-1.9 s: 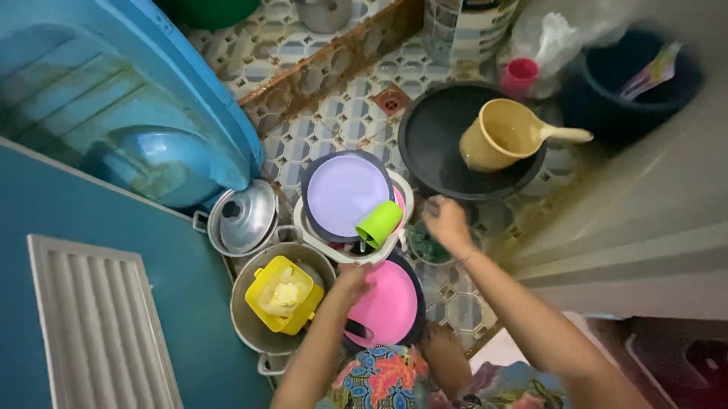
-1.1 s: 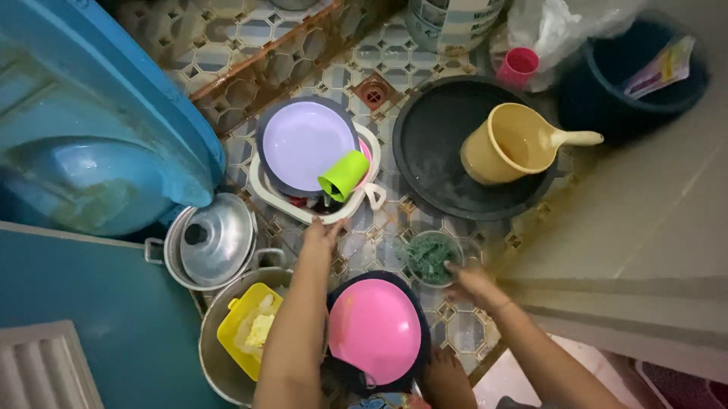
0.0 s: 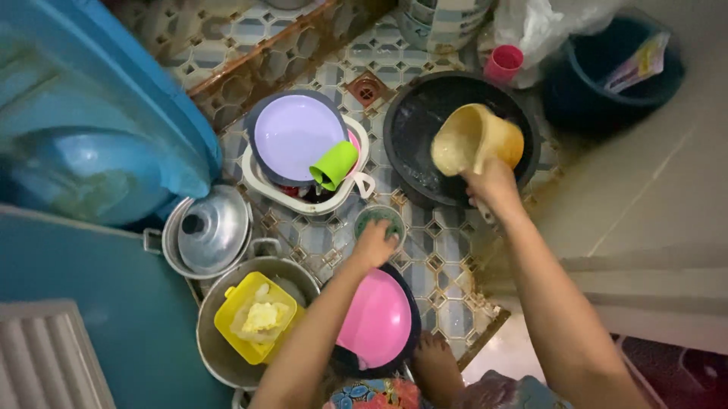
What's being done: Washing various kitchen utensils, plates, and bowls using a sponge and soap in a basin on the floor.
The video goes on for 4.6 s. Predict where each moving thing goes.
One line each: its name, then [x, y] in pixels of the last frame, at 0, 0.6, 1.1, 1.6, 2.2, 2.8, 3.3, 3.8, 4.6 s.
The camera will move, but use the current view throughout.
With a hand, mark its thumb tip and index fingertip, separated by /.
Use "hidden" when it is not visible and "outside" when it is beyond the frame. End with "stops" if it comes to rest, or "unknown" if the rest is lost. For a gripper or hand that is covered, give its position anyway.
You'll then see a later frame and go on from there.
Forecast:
yellow plastic water dipper: [478, 142] [459, 165] [467, 166] [457, 167] [469, 162] stops
small clear plastic tub: [379, 226] [391, 234] [384, 230] [384, 235] [448, 244] stops
green scouring pad: [378, 225] [396, 234] [385, 223] [447, 246] stops
green Sunlight dish soap pouch: hidden hidden hidden hidden hidden [574, 284] [581, 311] [465, 287] [467, 295]
left hand: [396, 239]/[389, 220] [389, 234]/[386, 224] [381, 233]/[382, 227] [367, 244]/[356, 227] [427, 272]/[419, 264] [449, 278]/[448, 270] [549, 340]/[547, 322] [446, 320]/[462, 290] [453, 307]/[456, 305]
right hand: [464, 173]/[473, 176] [447, 215]/[453, 208] [457, 223]/[470, 213] [452, 229]/[465, 212] [535, 318]/[524, 318] [558, 274]/[568, 274] [592, 309]/[593, 313] [503, 287]/[507, 293] [459, 301]/[461, 284]

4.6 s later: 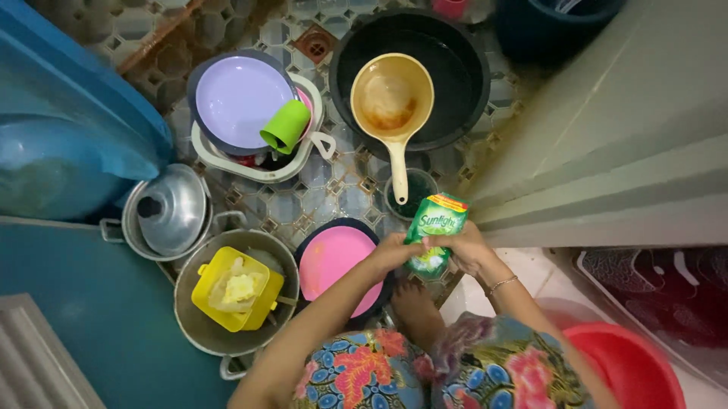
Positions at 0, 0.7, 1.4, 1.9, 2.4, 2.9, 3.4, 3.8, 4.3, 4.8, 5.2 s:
green Sunlight dish soap pouch: [436, 235] [417, 235] [414, 227] [414, 226] [419, 224] [462, 247] [513, 235] [514, 247] stops
pink plate with dark rim: [340, 268] [340, 268] [340, 268] [340, 268] [340, 268] [340, 268] [340, 268] [337, 253] [347, 242] [347, 224] [342, 199]
left hand: [425, 249]/[428, 248] [439, 246]/[440, 245] [446, 240]/[444, 241] [448, 238]/[449, 236] [447, 237]/[448, 236] [419, 229]/[422, 223] [305, 290]/[317, 298] [321, 281]/[310, 287] [316, 284]/[322, 292] [347, 274]/[347, 265] [361, 271]/[360, 272]
right hand: [426, 241]/[427, 225] [430, 227]/[428, 222] [435, 189]/[448, 203] [439, 188]/[447, 201] [442, 190]/[447, 193] [484, 244]/[472, 241] [520, 221]/[520, 218] [418, 257]/[420, 248] [384, 241]/[393, 232] [384, 229]/[390, 217] [397, 209]/[400, 189]

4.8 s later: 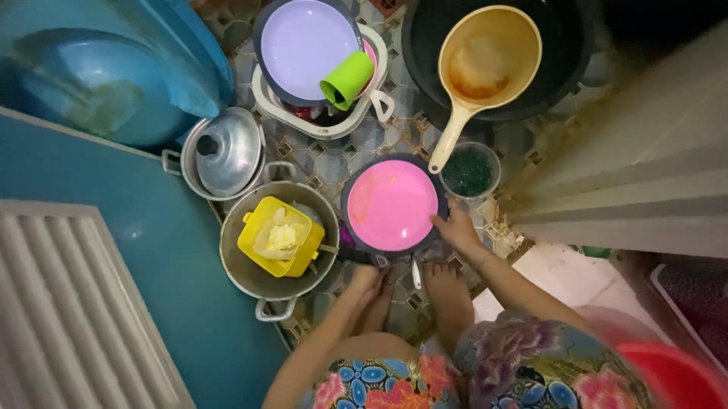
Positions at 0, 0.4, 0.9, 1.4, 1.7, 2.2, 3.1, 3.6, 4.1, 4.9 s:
yellow plastic water dipper: [487, 65] [487, 65] [505, 72] [475, 104] [459, 155] [456, 182] [488, 72] [499, 74] stops
green scouring pad: [466, 173] [466, 173] [466, 173] [466, 173] [466, 173] [466, 173] [466, 173] [466, 173] [466, 173] [478, 222]
pink plate with dark rim: [392, 204] [394, 178] [388, 188] [388, 189] [380, 190] [380, 185] [385, 177] [386, 199] [387, 184] [358, 186]
pink plate with dark rim: hidden hidden hidden hidden hidden hidden hidden hidden [409, 200] [404, 175]
left hand: [381, 255]/[381, 245] [395, 254]/[394, 255] [407, 226]/[403, 218] [417, 224]/[414, 220] [423, 216]/[406, 213] [402, 226]/[400, 223] [362, 166]/[354, 161] [369, 178]/[348, 187] [402, 211]/[385, 209] [301, 184]/[318, 188]
right hand: [431, 216]/[438, 205] [452, 199]/[457, 177] [475, 135]/[488, 132] [495, 181]/[492, 169] [490, 226]/[494, 200] [487, 251]/[487, 219] [501, 128]/[490, 130] [491, 164]/[460, 163] [422, 174]/[415, 177] [458, 205]/[469, 200]

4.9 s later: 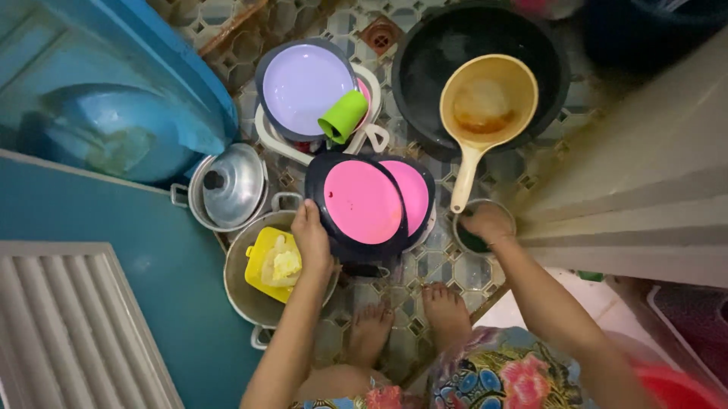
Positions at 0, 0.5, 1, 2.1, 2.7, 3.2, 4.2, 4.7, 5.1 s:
green scouring pad: [474, 235] [474, 226] [473, 236] [238, 249] [342, 221] [251, 293] [246, 199] [217, 196] [226, 228]
pink plate with dark rim: [361, 203] [366, 206] [382, 216] [323, 234] [306, 211] [304, 209] [338, 189] [344, 187] [322, 187]
left hand: [308, 202]/[323, 205] [318, 201]/[328, 202] [329, 207]/[343, 215] [286, 212]/[294, 221] [236, 226]/[252, 216] [231, 211]/[284, 202] [277, 208]/[291, 190] [282, 209]/[287, 195] [261, 214]/[282, 194]
right hand: [457, 220]/[468, 215] [466, 226]/[489, 220] [477, 212]/[481, 215] [291, 190]/[294, 175] [368, 169]/[362, 175] [341, 244]/[328, 231] [311, 185]/[319, 149] [304, 164]/[309, 155] [325, 162]/[328, 157]

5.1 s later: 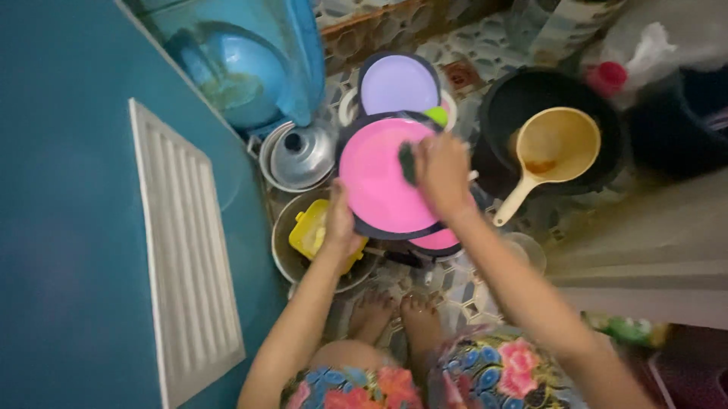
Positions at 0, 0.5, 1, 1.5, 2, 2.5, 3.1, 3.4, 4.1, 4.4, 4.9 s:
green scouring pad: [409, 162] [396, 178] [402, 189] [382, 157] [379, 182] [403, 182] [363, 206] [411, 165] [439, 177] [439, 168] [383, 221]
pink plate with dark rim: [395, 175] [378, 156] [390, 172] [419, 191] [417, 190] [388, 199] [389, 188] [384, 187] [369, 169] [362, 166] [317, 155]
left hand: [340, 180]/[355, 171] [329, 172]/[332, 165] [341, 181]/[351, 176] [354, 181]/[361, 178] [354, 173]/[362, 170] [338, 177]/[346, 177] [334, 175]/[343, 182] [332, 179]/[342, 181] [323, 174]/[330, 162] [296, 173]/[304, 171] [285, 185]/[287, 181]
right hand: [415, 153]/[417, 150] [401, 173]/[406, 170] [403, 191]/[406, 186] [382, 170]/[382, 150] [374, 208]/[368, 181] [398, 201]/[392, 185] [361, 225]/[361, 197] [398, 177]/[397, 162] [421, 171]/[417, 176] [416, 156]/[424, 169] [376, 222]/[370, 202]

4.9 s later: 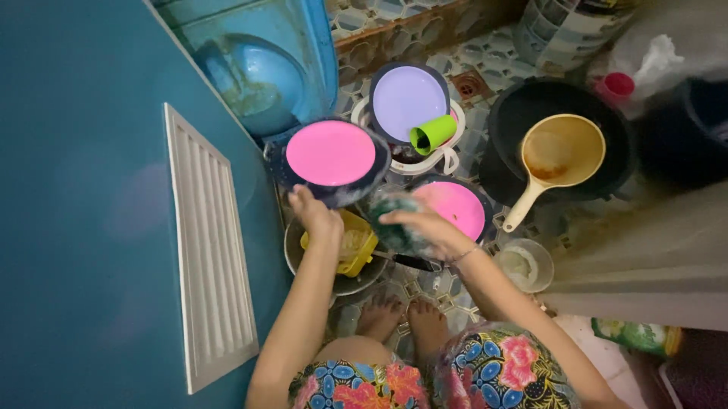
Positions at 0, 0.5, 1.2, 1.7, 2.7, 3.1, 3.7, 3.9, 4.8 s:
green scouring pad: [395, 220] [423, 221] [403, 193] [467, 177] [432, 155] [445, 159] [397, 187] [372, 199] [381, 188]
pink plate with dark rim: [331, 157] [383, 147] [303, 188] [387, 167] [390, 163] [387, 161] [399, 180] [426, 188] [397, 162]
left hand: [300, 185]/[302, 182] [350, 183]/[361, 175] [340, 191]/[355, 195] [331, 179]/[346, 174] [333, 160]/[343, 173] [324, 165]/[341, 164] [339, 169]/[347, 172] [355, 176]/[365, 184] [329, 180]/[344, 180]
right hand: [387, 221]/[382, 202] [411, 215]/[411, 210] [395, 195]/[401, 184] [484, 148]/[476, 156] [425, 149]/[422, 137] [444, 147]/[446, 144] [384, 198]/[390, 184] [364, 178]/[369, 163] [364, 213]/[368, 201]

